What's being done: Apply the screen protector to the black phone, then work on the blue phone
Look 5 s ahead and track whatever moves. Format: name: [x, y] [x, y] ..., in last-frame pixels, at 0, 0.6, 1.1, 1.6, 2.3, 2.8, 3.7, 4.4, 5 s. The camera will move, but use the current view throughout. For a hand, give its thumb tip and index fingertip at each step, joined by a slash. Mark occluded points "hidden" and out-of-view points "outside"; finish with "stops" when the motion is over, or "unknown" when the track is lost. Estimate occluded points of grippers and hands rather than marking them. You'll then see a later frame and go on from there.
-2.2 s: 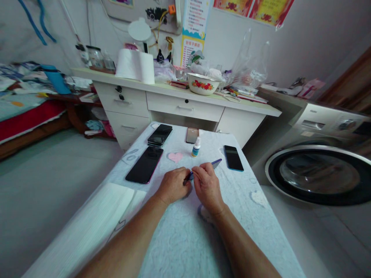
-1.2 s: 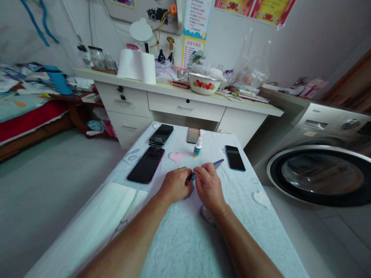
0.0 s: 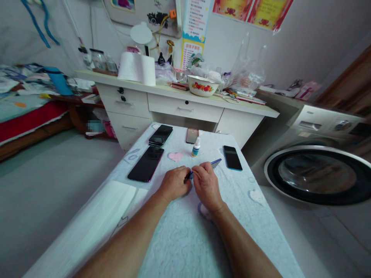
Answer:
right hand: [196, 174]/[190, 170] [196, 173]/[190, 171] [197, 173]/[190, 171] [196, 173]/[190, 170] [201, 172]/[194, 167] [201, 172]/[194, 167] [197, 175]/[190, 171] [195, 175]/[189, 172] [203, 168]/[197, 164]

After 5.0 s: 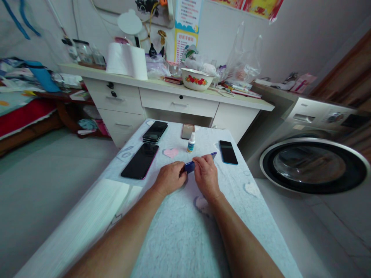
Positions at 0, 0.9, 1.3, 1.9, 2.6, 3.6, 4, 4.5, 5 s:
right hand: [197, 163]/[191, 159] [189, 168]/[183, 165] [192, 166]/[186, 162] [201, 161]/[195, 157] [191, 166]/[185, 162] [201, 161]/[196, 158] [189, 168]/[182, 165] [194, 166]/[187, 161] [200, 161]/[195, 157]

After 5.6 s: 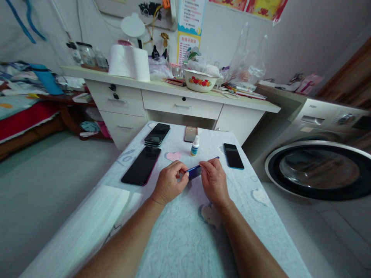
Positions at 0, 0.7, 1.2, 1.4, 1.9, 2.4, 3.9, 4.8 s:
right hand: [204, 168]/[198, 164] [200, 170]/[194, 166] [201, 170]/[194, 166] [195, 173]/[189, 169] [190, 176]/[183, 171] [206, 168]/[200, 163] [191, 175]/[183, 173] [212, 165]/[207, 161]

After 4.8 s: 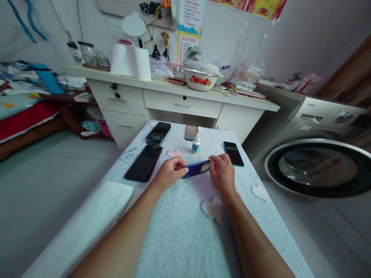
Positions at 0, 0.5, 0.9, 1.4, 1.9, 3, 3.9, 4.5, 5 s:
right hand: [213, 162]/[208, 158] [219, 159]/[215, 156] [221, 158]/[217, 155] [208, 163]/[203, 159] [196, 170]/[189, 166] [192, 172]/[184, 166] [206, 165]/[200, 161] [219, 160]/[214, 156] [223, 159]/[218, 155]

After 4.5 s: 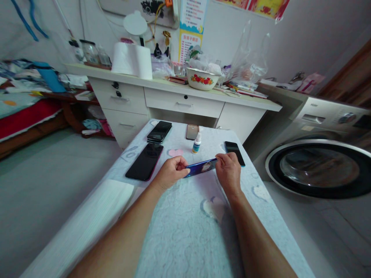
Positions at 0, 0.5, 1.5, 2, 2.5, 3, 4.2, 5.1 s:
right hand: [220, 160]/[215, 156] [224, 159]/[220, 155] [204, 166]/[197, 163] [192, 171]/[185, 166] [193, 170]/[185, 165] [207, 164]/[201, 160] [220, 158]/[216, 155] [224, 157]/[221, 156]

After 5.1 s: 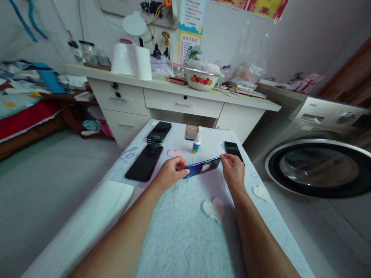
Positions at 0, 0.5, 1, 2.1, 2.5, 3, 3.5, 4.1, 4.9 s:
left hand: [190, 172]/[186, 169] [189, 171]/[186, 169] [189, 171]/[186, 168] [189, 170]/[186, 169] [192, 174]/[191, 173] [194, 175]/[195, 165] [195, 168]/[196, 162] [193, 168]/[194, 165] [190, 167]/[190, 165]

